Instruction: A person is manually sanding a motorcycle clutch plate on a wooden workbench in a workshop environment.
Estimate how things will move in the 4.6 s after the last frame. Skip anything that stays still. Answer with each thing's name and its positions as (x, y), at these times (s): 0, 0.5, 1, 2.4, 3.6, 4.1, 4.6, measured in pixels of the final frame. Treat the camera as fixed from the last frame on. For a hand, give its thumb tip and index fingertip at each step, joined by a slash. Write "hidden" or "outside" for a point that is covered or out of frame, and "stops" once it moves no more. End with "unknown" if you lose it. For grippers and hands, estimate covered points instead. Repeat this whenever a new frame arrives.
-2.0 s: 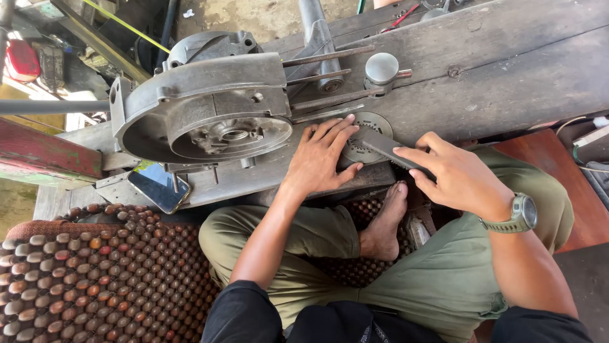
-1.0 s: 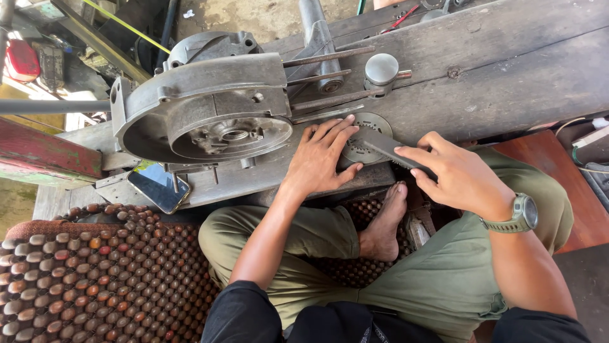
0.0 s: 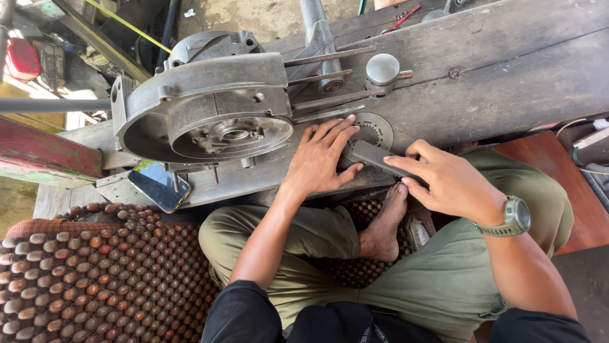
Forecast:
flat grey metal file: (380, 157) (386, 148) (384, 152) (391, 144) (384, 149) stops
right hand: (406, 180)/(388, 161) (415, 171)/(398, 151) (410, 176)/(394, 155) (420, 168)/(403, 147) (413, 173)/(395, 152) (410, 175)/(393, 156) (409, 175)/(393, 157)

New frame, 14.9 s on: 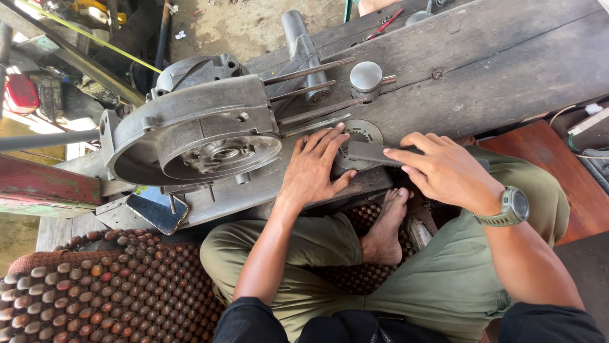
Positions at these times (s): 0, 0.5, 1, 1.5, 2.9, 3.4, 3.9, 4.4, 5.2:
flat grey metal file: (377, 153) (372, 157) (369, 161) (378, 148) (376, 150) (369, 159) (370, 156) (365, 160) (373, 150)
right hand: (406, 167)/(389, 155) (401, 172)/(386, 161) (399, 173)/(382, 162) (408, 162)/(389, 148) (405, 165)/(388, 154) (399, 170)/(381, 160) (399, 168)/(383, 158) (395, 173)/(378, 162) (402, 167)/(386, 155)

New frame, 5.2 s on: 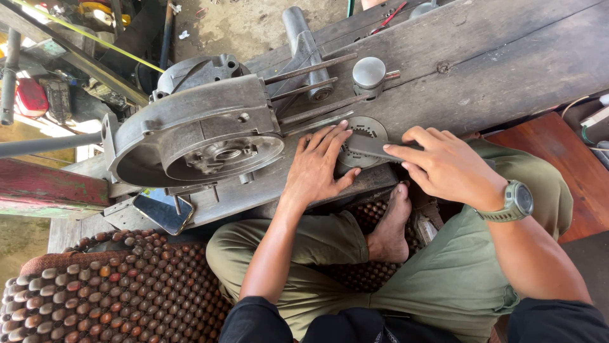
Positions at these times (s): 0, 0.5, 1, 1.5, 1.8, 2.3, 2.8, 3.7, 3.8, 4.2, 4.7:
right hand: (407, 165)/(390, 152) (398, 172)/(381, 161) (400, 172)/(385, 158) (403, 171)/(386, 156) (405, 170)/(389, 154) (404, 172)/(387, 156) (401, 175)/(382, 159) (407, 168)/(390, 151) (402, 173)/(387, 157) stops

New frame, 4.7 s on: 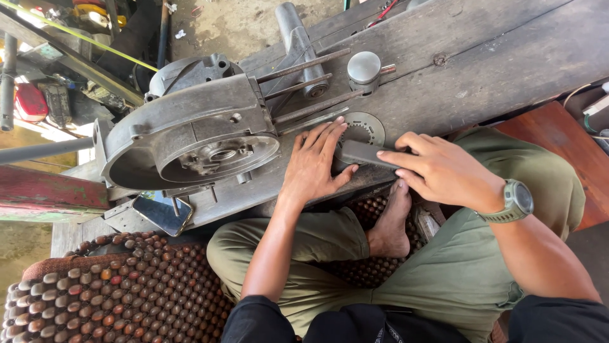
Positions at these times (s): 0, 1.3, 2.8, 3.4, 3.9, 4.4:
flat grey metal file: (370, 154) (382, 139) (376, 150) (369, 155) stops
right hand: (399, 173)/(383, 157) (413, 157)/(397, 143) (410, 164)/(386, 151) (400, 170)/(379, 158) (405, 167)/(382, 154) (404, 167)/(378, 154)

